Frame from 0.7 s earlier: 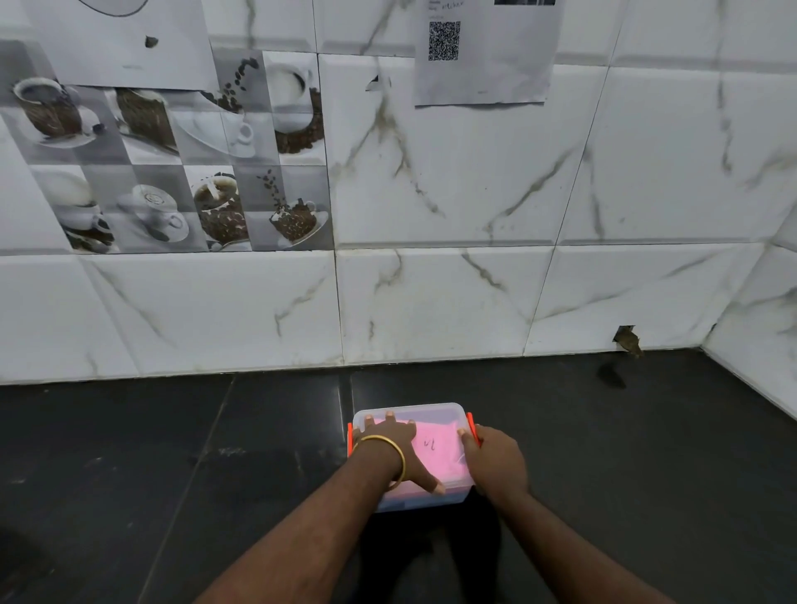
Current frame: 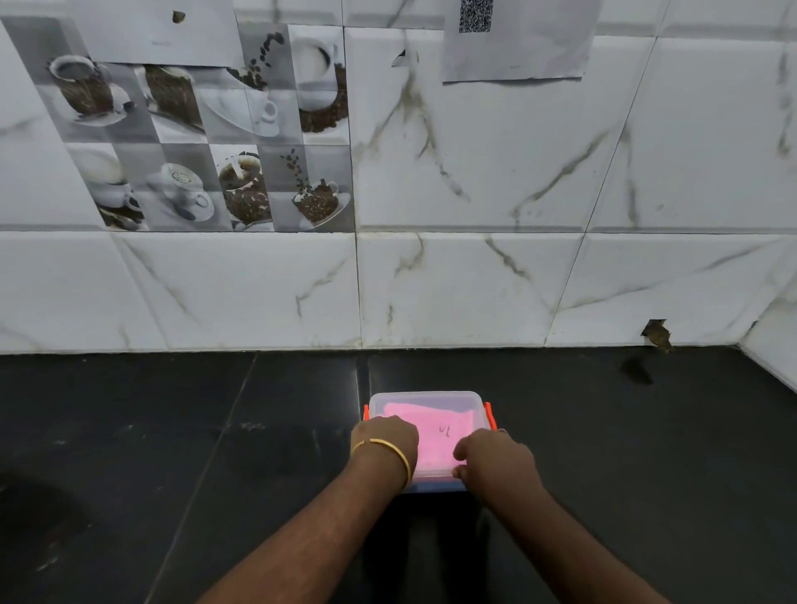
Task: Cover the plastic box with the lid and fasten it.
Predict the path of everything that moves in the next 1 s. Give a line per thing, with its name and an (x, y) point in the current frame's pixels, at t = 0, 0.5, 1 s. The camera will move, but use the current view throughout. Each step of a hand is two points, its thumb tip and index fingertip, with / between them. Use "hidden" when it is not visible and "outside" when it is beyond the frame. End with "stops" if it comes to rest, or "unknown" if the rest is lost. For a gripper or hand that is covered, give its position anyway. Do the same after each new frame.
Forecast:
clear plastic box with lid, orange latches and pink contents: (428, 440) (423, 393) (423, 358)
left hand: (400, 459)/(394, 439) (395, 407)/(388, 396) (399, 371)/(391, 367)
right hand: (453, 468)/(456, 453) (447, 408)/(448, 408) (443, 366)/(445, 370)

